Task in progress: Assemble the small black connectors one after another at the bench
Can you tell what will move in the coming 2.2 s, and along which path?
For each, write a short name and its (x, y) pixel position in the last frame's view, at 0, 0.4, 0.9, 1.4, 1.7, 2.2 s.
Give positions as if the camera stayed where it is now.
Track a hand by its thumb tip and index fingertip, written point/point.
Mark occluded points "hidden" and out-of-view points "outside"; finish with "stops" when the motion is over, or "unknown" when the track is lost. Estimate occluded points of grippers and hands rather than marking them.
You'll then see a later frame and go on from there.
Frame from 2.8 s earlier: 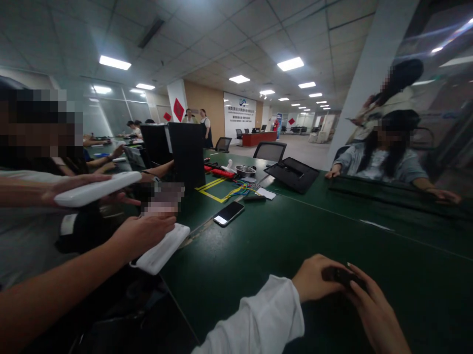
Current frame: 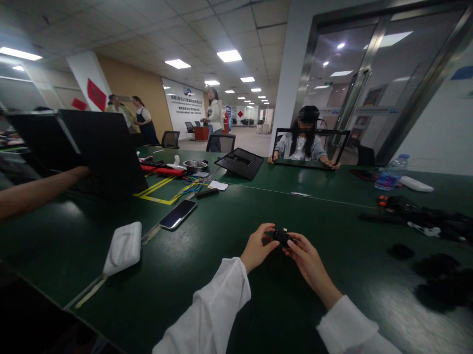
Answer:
left hand: (278, 243)/(275, 226) (276, 237)/(276, 231) (280, 245)/(278, 237) (272, 232)/(273, 246) (279, 243)/(274, 241) (277, 238)/(275, 243)

